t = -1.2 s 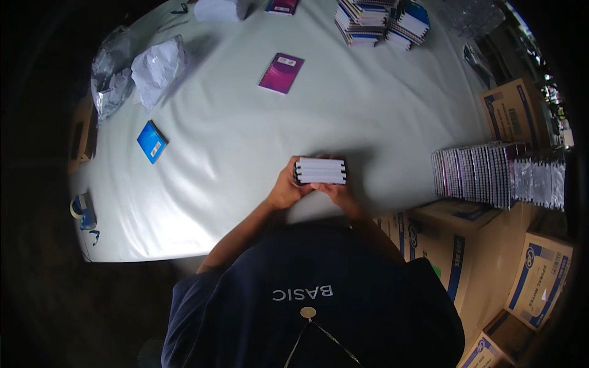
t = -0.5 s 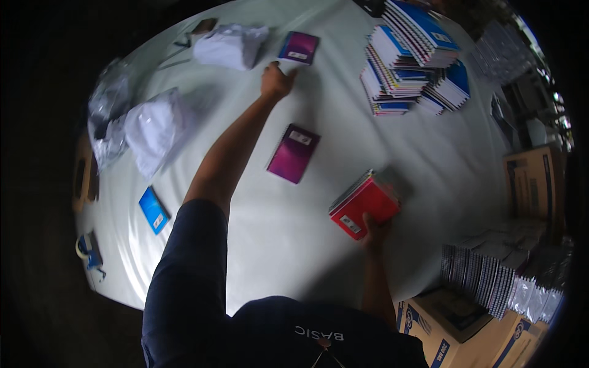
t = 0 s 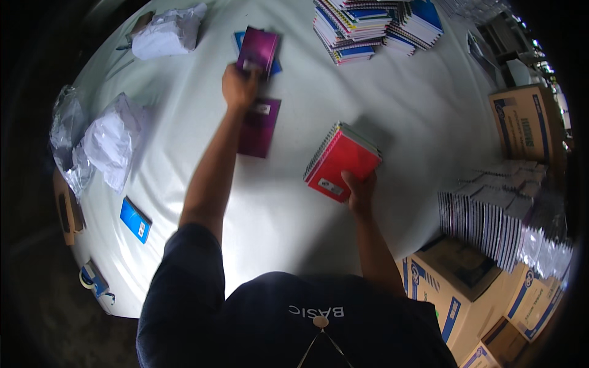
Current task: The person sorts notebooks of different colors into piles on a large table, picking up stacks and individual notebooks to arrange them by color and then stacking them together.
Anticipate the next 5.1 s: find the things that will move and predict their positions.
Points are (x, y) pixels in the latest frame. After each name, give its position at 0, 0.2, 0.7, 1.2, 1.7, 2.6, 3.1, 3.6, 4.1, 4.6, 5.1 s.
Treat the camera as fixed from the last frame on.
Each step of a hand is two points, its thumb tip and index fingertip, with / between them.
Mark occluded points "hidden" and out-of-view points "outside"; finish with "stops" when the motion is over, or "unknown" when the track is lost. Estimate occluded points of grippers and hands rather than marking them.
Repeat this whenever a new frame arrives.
stack of spiral notebooks: (342, 163) (342, 155) (300, 199) (297, 242) (278, 212) (298, 224) (284, 243) (261, 254) (286, 259) (285, 227) (280, 230)
purple spiral notebook: (257, 52) (233, 153) (177, 289) (274, 287) (276, 247) hidden hidden hidden hidden hidden hidden
purple spiral notebook: (259, 128) (259, 128) (259, 128) (259, 128) (259, 128) (297, 215) hidden hidden hidden hidden hidden
blue spiral notebook: (259, 53) (223, 143) (196, 206) (196, 206) (196, 206) (196, 206) (196, 206) (196, 206) (196, 206) (191, 190) (275, 233)
left hand: (256, 68)/(238, 69) (238, 166)/(222, 163) (183, 270)/(174, 258) (273, 276)/(246, 257) (284, 240)/(267, 209) (302, 266)/(290, 244) (286, 258)/(267, 229) (281, 266)/(271, 246) (275, 273)/(266, 268) (208, 185)/(168, 189) (267, 233)/(239, 215)
right hand: (341, 173)/(351, 156) (344, 161)/(348, 147) (309, 198)/(306, 179) (288, 252)/(283, 234) (279, 238)/(282, 209) (320, 247)/(308, 217) (287, 251)/(287, 228) (284, 264)/(285, 240) (304, 234)/(298, 214) (289, 227)/(288, 203) (286, 233)/(288, 203)

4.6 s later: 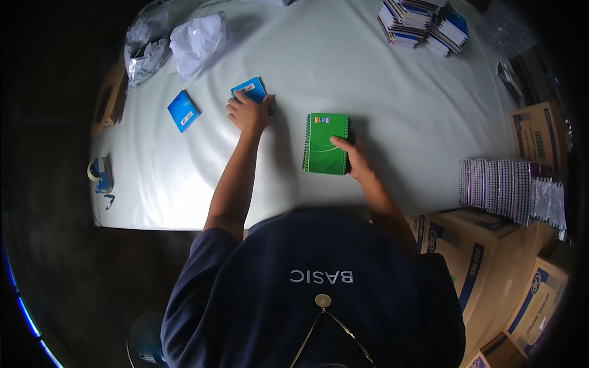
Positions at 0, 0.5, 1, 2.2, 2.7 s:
blue spiral notebook: (251, 98) (317, 144) hidden hidden hidden
left hand: (269, 98)/(233, 88) (311, 138)/(290, 122) (329, 169)/(307, 122) (321, 162)/(318, 145) (321, 161)/(319, 146)
right hand: (333, 138)/(334, 127) (330, 137)/(334, 126) (322, 170)/(334, 124) (313, 164)/(327, 132) (313, 163)/(327, 130)

